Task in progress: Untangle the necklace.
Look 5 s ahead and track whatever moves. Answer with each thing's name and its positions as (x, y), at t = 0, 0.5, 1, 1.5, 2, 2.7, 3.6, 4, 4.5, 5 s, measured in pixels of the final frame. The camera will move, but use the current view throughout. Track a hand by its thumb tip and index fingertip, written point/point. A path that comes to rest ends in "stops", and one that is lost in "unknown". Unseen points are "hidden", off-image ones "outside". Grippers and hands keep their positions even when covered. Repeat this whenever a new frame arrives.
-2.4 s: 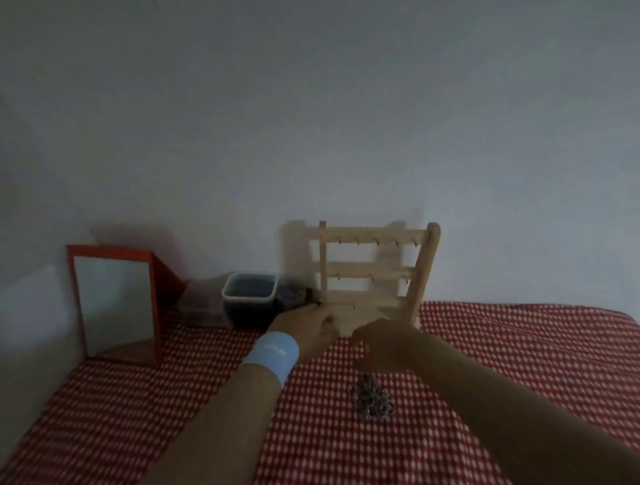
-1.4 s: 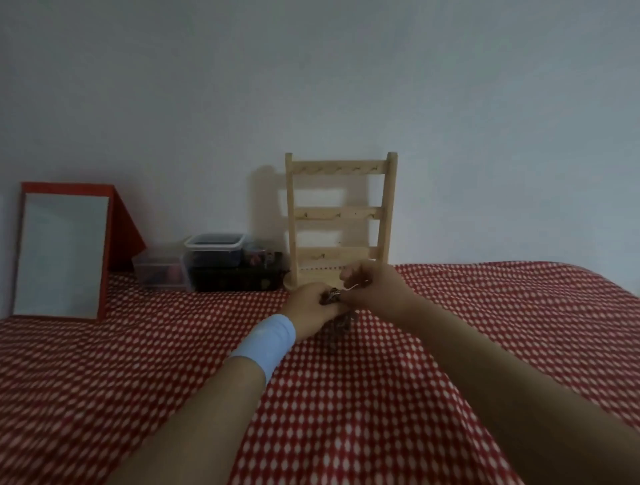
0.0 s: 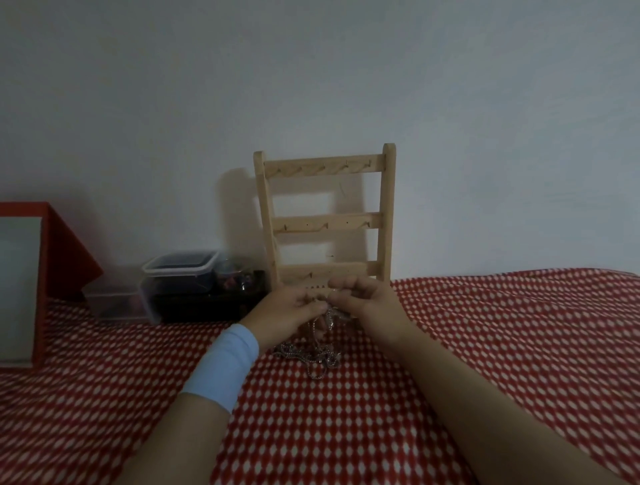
tangled silver chain bunch: (316, 345) (295, 339) (282, 347) (302, 344) (286, 352) (290, 344) (295, 335) (288, 333) (289, 337) (292, 341)
left hand: (327, 303)/(338, 305) (322, 270)/(328, 272) (308, 321)/(307, 336) (317, 320)/(325, 315) (316, 337)/(313, 332) (315, 298)/(308, 309) (307, 300)/(321, 297) (311, 298)/(309, 303) (302, 289)/(309, 290) (322, 289)/(323, 284)
right hand: (331, 296)/(328, 288) (321, 283)/(313, 292) (340, 274)/(340, 289) (323, 316)/(310, 306) (319, 325)/(314, 325) (320, 309)/(318, 319) (319, 299)/(319, 301) (323, 299)/(322, 309) (316, 317)/(306, 311) (324, 273)/(322, 312)

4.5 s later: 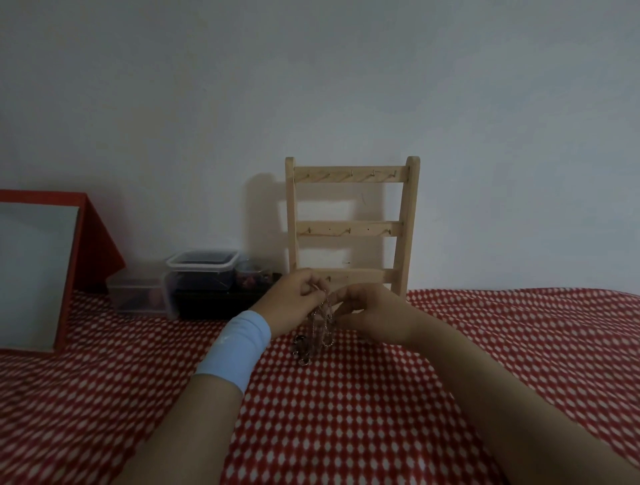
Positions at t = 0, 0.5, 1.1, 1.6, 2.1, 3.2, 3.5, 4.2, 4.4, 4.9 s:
tangled silver chain bunch: (312, 335) (317, 338) (321, 335) (323, 335) (319, 331) (330, 338) (335, 335) (326, 352) (313, 358) (306, 349)
left hand: (324, 290)/(331, 291) (345, 291)/(346, 286) (345, 296)/(348, 287) (343, 286)/(344, 280) (294, 258)/(301, 261) (319, 300)/(321, 313) (307, 277)/(302, 298) (317, 354)/(326, 334) (307, 342)/(312, 338) (339, 320)/(348, 315)
right hand: (336, 319)/(326, 312) (347, 275)/(345, 312) (344, 286)/(339, 320) (343, 286)/(342, 308) (350, 293)/(347, 307) (344, 322)/(350, 329) (353, 323)/(357, 327) (331, 365)/(320, 343) (328, 352)/(330, 349) (337, 298)/(334, 305)

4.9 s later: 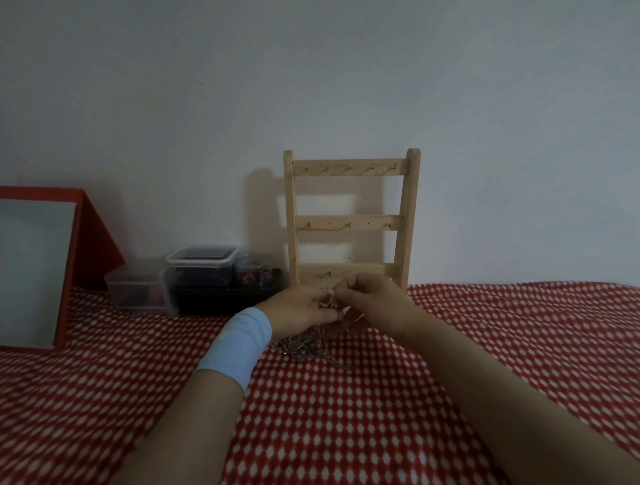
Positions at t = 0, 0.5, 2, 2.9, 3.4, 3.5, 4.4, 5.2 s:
thin necklace with ring pendant: hidden (345, 299) (348, 286) (344, 289) (329, 299) (331, 305) (346, 288) (347, 286)
left hand: (339, 314)/(349, 310) (332, 299)/(334, 311) (328, 296)/(329, 299) (335, 278)/(332, 279) (301, 298)/(322, 299) (312, 297)/(328, 310) (329, 284)/(333, 286) (339, 287)/(345, 292)
right hand: (337, 292)/(334, 299) (342, 303)/(340, 304) (340, 298)/(335, 298) (346, 275)/(329, 296) (342, 296)/(352, 300) (341, 298)/(352, 299) (352, 286)/(345, 278) (352, 275)/(340, 272)

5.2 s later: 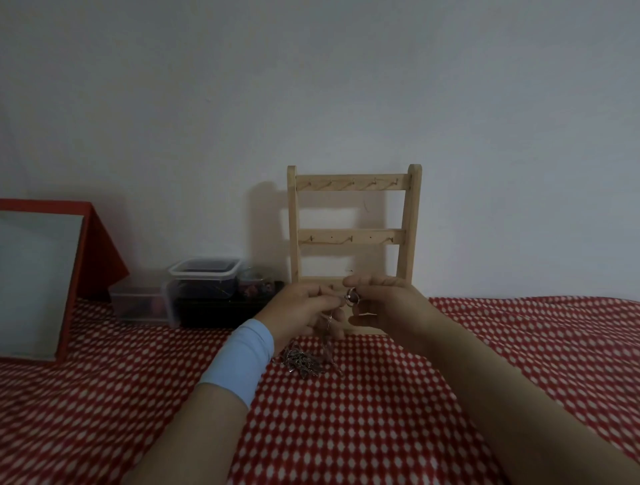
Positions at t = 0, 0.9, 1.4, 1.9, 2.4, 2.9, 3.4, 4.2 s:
thin necklace with ring pendant: (349, 300) (365, 350) (335, 327) (337, 321) (339, 316) (333, 330) (333, 329) (337, 308)
left hand: (341, 301)/(347, 307) (337, 324)/(343, 332) (334, 338)/(337, 319) (337, 322)/(334, 313) (337, 316)/(343, 309) (334, 317)/(314, 338) (340, 310)/(335, 335) (314, 281)/(317, 278)
right hand: (354, 289)/(342, 287) (349, 327)/(340, 330) (339, 324)/(341, 324) (341, 315)/(341, 329) (347, 298)/(344, 318) (349, 320)/(343, 322) (340, 318)/(335, 325) (348, 301)/(343, 313)

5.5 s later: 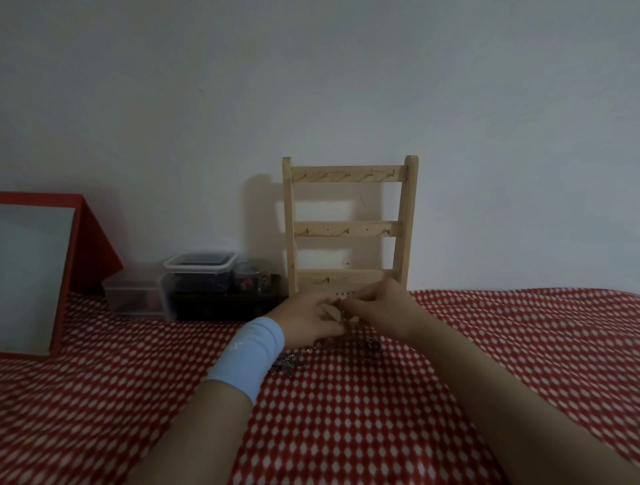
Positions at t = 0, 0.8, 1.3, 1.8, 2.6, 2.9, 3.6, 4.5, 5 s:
tangled silver chain bunch: (290, 361) (291, 361) (275, 363) stops
thin necklace with ring pendant: (355, 335) (340, 307) (327, 293) (329, 307) (330, 302) (329, 299) (332, 299) (345, 331) (364, 359)
left hand: (348, 327)/(356, 314) (321, 272)/(325, 281) (304, 264)/(306, 274) (309, 256)/(314, 262) (323, 253)/(333, 258) (299, 257)/(306, 264) (314, 283)/(312, 293) (311, 326)/(307, 335) (333, 370)/(328, 365)
right hand: (343, 302)/(342, 317) (350, 323)/(356, 323) (357, 292)/(352, 272) (348, 319)/(340, 305) (331, 313)/(326, 318) (349, 293)/(337, 298) (370, 272)/(358, 271) (375, 294)/(375, 307) (379, 333)/(362, 330)

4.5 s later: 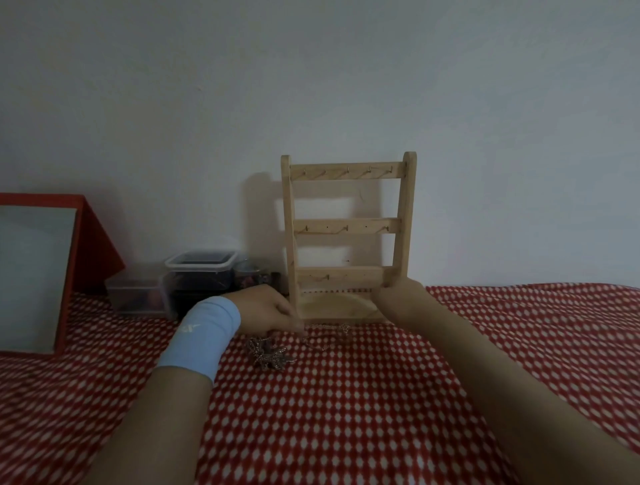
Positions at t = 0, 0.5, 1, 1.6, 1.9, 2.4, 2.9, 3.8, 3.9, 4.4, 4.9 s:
thin necklace with ring pendant: (345, 328) (364, 356) (363, 339) (344, 315) (347, 312) (335, 328) (339, 309) (323, 297) (326, 312) (349, 313) (343, 314)
left hand: (311, 322)/(307, 332) (333, 366)/(329, 361) (345, 334)/(344, 334) (333, 288)/(335, 294) (338, 297)/(341, 299) (339, 296)/(339, 311) (310, 284)/(315, 300) (317, 265)/(323, 273) (321, 266)/(328, 275) (329, 286)/(323, 299) (331, 292)/(318, 325)
right hand: (375, 291)/(375, 304) (379, 330)/(362, 326) (343, 326)/(343, 327) (341, 292)/(335, 307) (342, 281)/(332, 300) (342, 275)/(349, 303) (342, 281)/(340, 290) (350, 285)/(345, 296) (350, 281)/(340, 289) (336, 287)/(337, 299) (337, 277)/(331, 275)

